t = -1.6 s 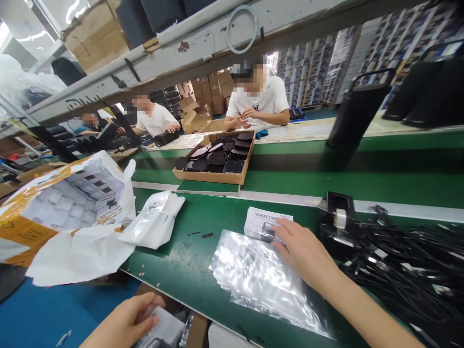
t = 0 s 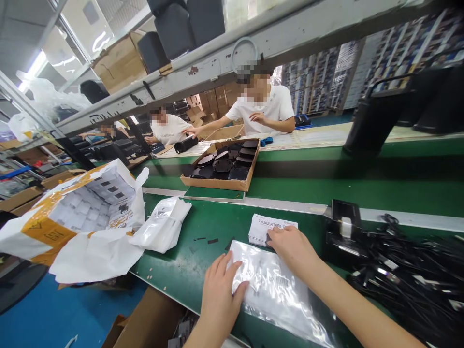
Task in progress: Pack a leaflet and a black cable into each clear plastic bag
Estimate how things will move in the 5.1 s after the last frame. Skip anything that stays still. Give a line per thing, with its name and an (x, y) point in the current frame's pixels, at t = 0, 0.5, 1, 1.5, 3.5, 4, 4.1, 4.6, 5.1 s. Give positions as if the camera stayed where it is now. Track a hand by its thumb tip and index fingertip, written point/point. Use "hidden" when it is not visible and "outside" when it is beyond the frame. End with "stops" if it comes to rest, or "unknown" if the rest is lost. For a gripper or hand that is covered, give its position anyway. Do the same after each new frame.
Thunder Trail Pro leaflet: (272, 234) (274, 233) (273, 235) (276, 244) hidden hidden hidden (289, 295) (265, 284)
left hand: (240, 279)/(242, 263) (261, 245)/(264, 234) (256, 231)/(262, 232) (256, 236)/(258, 236) (288, 293)/(286, 296) (280, 289)/(287, 300) (280, 292)/(288, 300) (308, 326)/(312, 334) (292, 300)/(299, 310)
right hand: (269, 243)/(272, 240) (279, 245)/(274, 241) (286, 240)/(282, 229) (301, 257)/(293, 255) unknown

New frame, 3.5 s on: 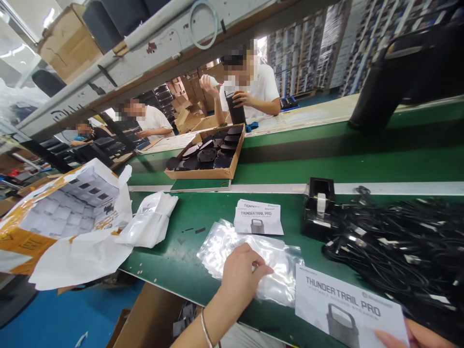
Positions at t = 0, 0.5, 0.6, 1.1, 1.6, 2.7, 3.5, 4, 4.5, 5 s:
Thunder Trail Pro leaflet: hidden hidden hidden (263, 272) (244, 265) (245, 264) (255, 269) (269, 262) (269, 257) (269, 256)
clear plastic bag: (257, 266) (253, 268) (252, 266) (257, 268) (258, 269) (253, 267) (256, 264) (268, 260) (268, 256) (267, 255)
coiled black cable: hidden hidden hidden hidden (361, 256) (258, 271) (246, 263) (255, 262) stops
left hand: (269, 269)/(267, 272) (260, 267)/(267, 276) (261, 270)/(268, 276) (282, 296)/(284, 303) (271, 276)/(276, 283) (271, 265)/(274, 272) (245, 235)/(255, 246) (251, 232)/(257, 229) (263, 232)/(262, 238) (259, 233)/(259, 240)

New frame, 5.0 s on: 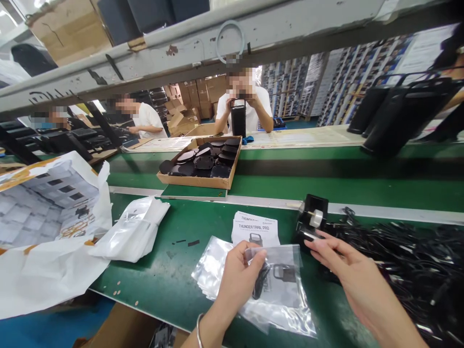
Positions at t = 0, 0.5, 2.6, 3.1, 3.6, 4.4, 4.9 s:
Thunder Trail Pro leaflet: (256, 233) (256, 233) hidden hidden (271, 295) (243, 277) (247, 280)
coiled black cable: hidden hidden hidden hidden (355, 284) (339, 273) (285, 286)
left hand: (264, 250)/(262, 257) (266, 251)/(265, 259) (262, 287)/(266, 297) (262, 290)/(269, 295) (274, 300)/(281, 310) (270, 286)/(274, 295) (273, 281)/(273, 289)
right hand: (314, 240)/(310, 243) (294, 270)/(301, 294) unknown

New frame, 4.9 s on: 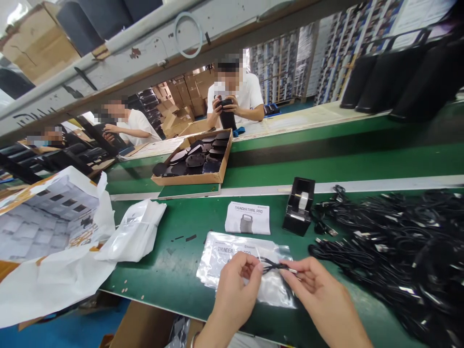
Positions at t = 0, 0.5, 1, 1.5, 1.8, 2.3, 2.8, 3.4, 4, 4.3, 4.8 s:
Thunder Trail Pro leaflet: (238, 266) (231, 269) (233, 291) (198, 267) (214, 270) (261, 266) (275, 274) (261, 257) (257, 252) (257, 253) (253, 252)
clear plastic bag: (250, 273) (231, 264) (232, 285) (196, 260) (214, 261) (261, 263) (275, 273) (261, 257) (257, 252) (257, 253) (253, 253)
coiled black cable: (274, 267) (223, 256) (223, 291) (187, 271) (203, 276) (256, 273) (269, 283) (257, 268) (254, 264) (254, 266) (252, 267)
left hand: (260, 263)/(262, 270) (217, 226)/(219, 226) (221, 237)/(223, 234) (170, 226)/(176, 232) (195, 224)/(199, 232) (245, 241)/(243, 238) (247, 240)/(249, 234) (244, 235)/(245, 240) (243, 234)/(242, 238) (243, 235)/(243, 240) (233, 240)/(234, 245)
right hand: (283, 271)/(284, 270) (228, 240)/(234, 252) (226, 244)/(232, 245) (259, 282)/(253, 258) (264, 275)/(260, 253) (275, 243)/(272, 242) (290, 249)/(278, 255) (296, 209)/(301, 214) (295, 235)/(300, 244) (272, 249)/(279, 266) (259, 256)/(282, 274)

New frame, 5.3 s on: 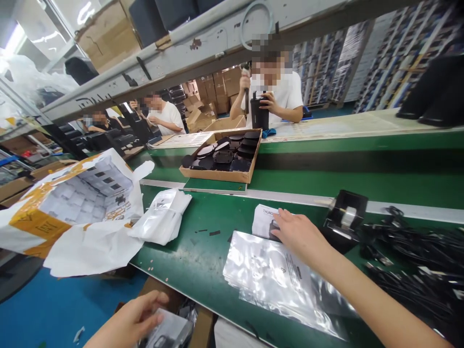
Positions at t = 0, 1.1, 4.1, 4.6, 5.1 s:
Thunder Trail Pro leaflet: (274, 224) (277, 225) hidden (270, 279) (267, 274)
coiled black cable: hidden hidden (438, 338) (438, 338) (378, 318)
left hand: (164, 311)/(165, 303) (279, 282)/(284, 271) (285, 283)/(293, 289) (314, 303)/(317, 311) (295, 286)/(301, 294)
right hand: (275, 230)/(275, 222) (274, 239)/(274, 233) unknown

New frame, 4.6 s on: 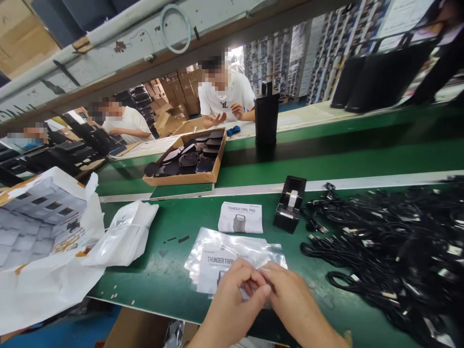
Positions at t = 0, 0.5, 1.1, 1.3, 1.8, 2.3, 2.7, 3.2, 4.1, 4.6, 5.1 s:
stack of clear plastic bags: (233, 263) (233, 263) (233, 263) (233, 263) (233, 263) (238, 272) stops
Thunder Trail Pro leaflet: (228, 274) (224, 271) (226, 271) (226, 271) (220, 277) (195, 269) (248, 269) (254, 275) (244, 257) (249, 265) (250, 261)
clear plastic bag: (238, 271) (244, 274) (234, 274) (227, 268) (219, 272) (196, 259) (247, 264) (253, 274) (243, 257) (248, 264) (249, 260)
coiled black cable: (355, 285) (316, 282) (237, 266) (228, 265) (213, 262) (177, 265) (232, 275) (240, 281) (231, 267) (236, 276) (238, 275)
left hand: (265, 285)/(268, 292) (252, 273)/(258, 280) (249, 263)/(253, 270) (226, 239)/(227, 246) (216, 231)/(227, 229) (180, 228)/(179, 228) (224, 234)/(225, 239) (227, 239)/(231, 234) (230, 239)/(224, 225) (236, 242)/(225, 226) (236, 241)/(223, 225)
right hand: (265, 282)/(259, 292) (323, 292)/(319, 284) (255, 261)/(245, 273) (231, 263)/(236, 276) (209, 231)/(211, 236) (247, 272)/(238, 250) (257, 234)/(250, 236) (273, 245)/(264, 246) (291, 212)/(295, 215) (283, 223)/(285, 231) (264, 254)/(273, 275)

